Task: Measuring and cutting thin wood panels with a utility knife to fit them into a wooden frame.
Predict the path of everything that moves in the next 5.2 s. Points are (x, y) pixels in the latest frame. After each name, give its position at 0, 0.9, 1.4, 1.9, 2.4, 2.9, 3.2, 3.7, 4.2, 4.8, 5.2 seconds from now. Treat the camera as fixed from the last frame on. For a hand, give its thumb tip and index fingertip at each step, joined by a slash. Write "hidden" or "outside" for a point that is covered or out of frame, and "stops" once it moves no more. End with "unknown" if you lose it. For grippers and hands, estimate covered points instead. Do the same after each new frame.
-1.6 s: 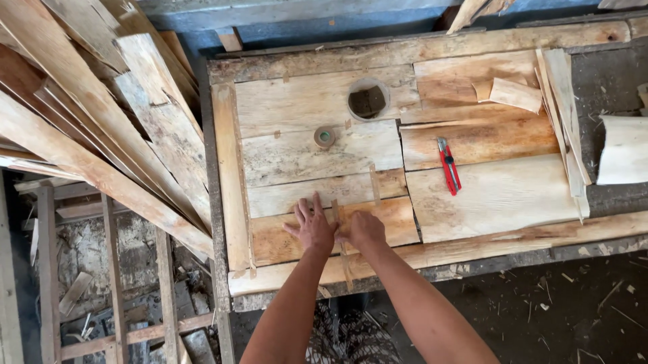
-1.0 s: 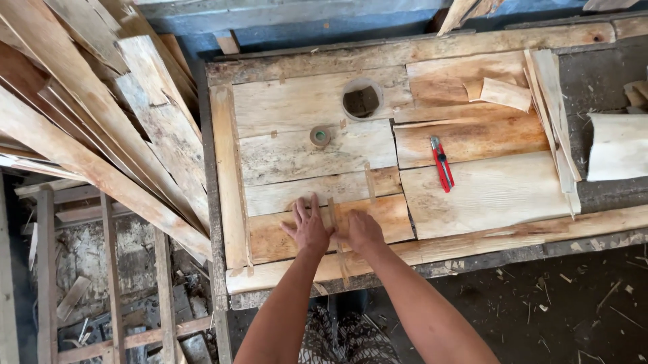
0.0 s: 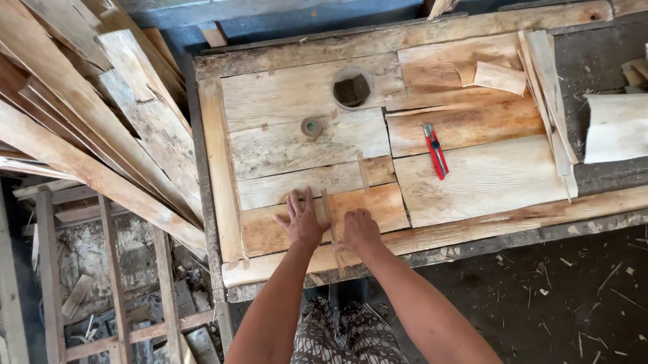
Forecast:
strip of brown paper tape: (339, 260) (339, 260) (338, 260) (329, 256) (319, 251) (312, 254) (314, 253) (331, 244) (343, 208) (351, 171) (354, 120)
left hand: (332, 227)/(307, 187) (328, 224)/(312, 209) (344, 266)/(339, 271) (372, 274)/(365, 272) (323, 258)/(320, 259) (315, 258)/(312, 260) (314, 259)/(312, 260) (327, 250)/(326, 251) (345, 210)/(342, 218) (343, 192)/(339, 194) (342, 155)/(338, 152)
right hand: (333, 251)/(350, 219) (334, 250)/(349, 219) (333, 245)/(352, 213) (333, 248)/(355, 217) (331, 256)/(350, 219) (331, 260)/(346, 229) (336, 241)/(344, 237) (334, 236)/(335, 237) (348, 202)/(351, 203) (355, 164)/(355, 167) (358, 115)/(358, 117)

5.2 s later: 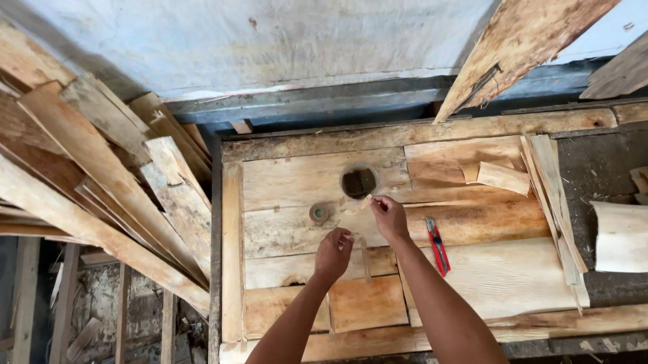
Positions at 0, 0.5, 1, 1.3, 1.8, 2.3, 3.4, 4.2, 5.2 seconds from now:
strip of brown paper tape: (367, 202) (355, 178) (360, 172) (348, 188) (296, 240) (295, 253) (350, 189) (362, 184) (301, 241)
left hand: (351, 240)/(348, 235) (354, 199)/(355, 177) (353, 200)/(350, 188) (296, 229)/(299, 216) (280, 256)/(280, 247) (293, 258)/(293, 262) (345, 196)/(344, 199) (360, 182)/(349, 188) (294, 249)/(297, 255)
right hand: (370, 201)/(371, 202) (358, 174)/(359, 176) (365, 172)/(367, 170) (346, 191)/(349, 189) (295, 242)/(299, 242) (296, 247)/(298, 245) (357, 217)/(361, 210) (365, 204)/(365, 176) (307, 235)/(310, 235)

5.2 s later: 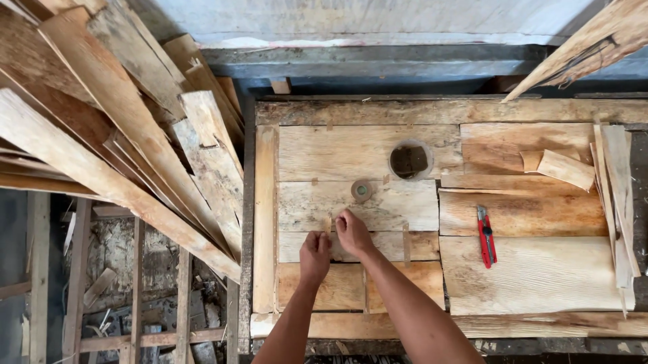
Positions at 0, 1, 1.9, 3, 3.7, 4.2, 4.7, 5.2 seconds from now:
strip of brown paper tape: (330, 224) (331, 233) (330, 237) (329, 234) (305, 236) (305, 232) stops
left hand: (324, 234)/(326, 239) (330, 240)/(327, 247) (331, 240)/(328, 249) (334, 242)/(331, 248) (312, 248)/(306, 236) (314, 250)/(308, 237) (311, 247)/(306, 235) (310, 244)/(305, 232)
right hand: (336, 218)/(339, 219) (330, 227)/(343, 222) (328, 230)/(344, 221) (325, 233)/(341, 218) (327, 227)/(341, 220) (326, 230)/(341, 217) (325, 223)/(340, 220) (321, 226)/(339, 220)

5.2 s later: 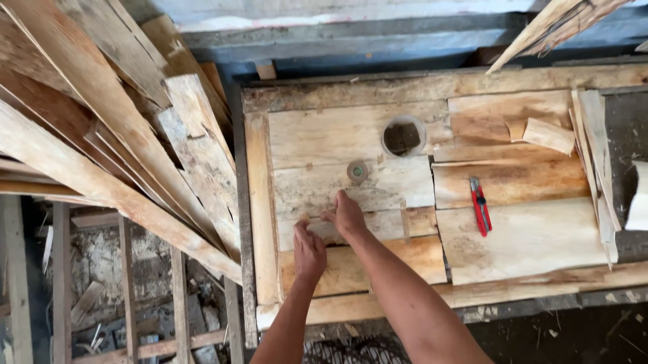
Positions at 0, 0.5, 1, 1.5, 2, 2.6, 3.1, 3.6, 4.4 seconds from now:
strip of brown paper tape: (305, 218) (307, 225) (333, 247) (342, 264) (335, 268) (349, 253) (329, 246) hidden hidden
left hand: (313, 235)/(307, 223) (311, 243)/(308, 229) (317, 266)/(325, 259) (327, 279)/(336, 270) (327, 270)/(333, 267) (311, 261)/(309, 256) (316, 268)/(316, 249) (315, 270)/(310, 251) (315, 270)/(320, 250)
right hand: (322, 216)/(339, 207) (334, 219)/(338, 213) (348, 241)/(341, 242) (345, 260)/(343, 263) (340, 268)/(345, 267) (349, 257)/(351, 257) (331, 248)/(337, 248) (323, 246)/(327, 246) (326, 238)/(329, 229)

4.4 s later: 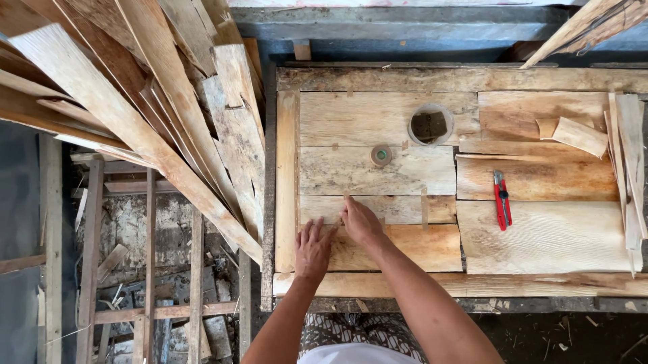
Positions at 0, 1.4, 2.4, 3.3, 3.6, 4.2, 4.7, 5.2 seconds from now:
left hand: (329, 244)/(335, 226) (327, 242)/(322, 221) (326, 243)/(321, 219) (326, 243)/(322, 220) (329, 237)/(322, 222) (423, 224)/(417, 228) (459, 206)/(452, 202) (465, 186)/(459, 177)
right hand: (343, 214)/(347, 206) (331, 212)/(346, 209) (335, 223)/(349, 209) (342, 218)/(351, 216) (377, 233)/(381, 234) (495, 214)/(505, 212) (501, 208)/(515, 190) (512, 208)/(519, 190)

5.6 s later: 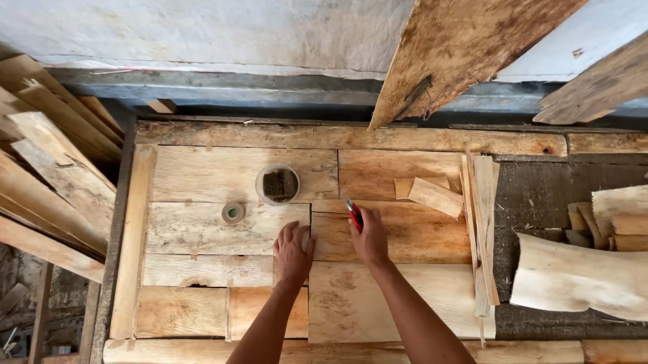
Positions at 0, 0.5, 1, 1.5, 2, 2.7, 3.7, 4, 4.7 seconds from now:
red utility knife: (355, 215) (344, 208) (346, 207) (344, 209) (343, 209) (344, 208) (345, 209) (363, 214) (377, 251)
left hand: (314, 236)/(307, 227) (315, 235)/(309, 229) (317, 235)/(310, 231) (317, 234)/(312, 234) (318, 236)/(312, 234) (317, 236)/(312, 235) (316, 238)/(312, 234) (316, 238)/(308, 229) (351, 276)/(348, 242)
right hand: (349, 219)/(355, 207) (341, 214)/(345, 197) (344, 212)/(346, 196) (343, 213)/(345, 198) (343, 215)/(346, 198) (345, 215)/(345, 200) (345, 213)/(346, 198) (357, 217)/(362, 204) (377, 255)/(380, 239)

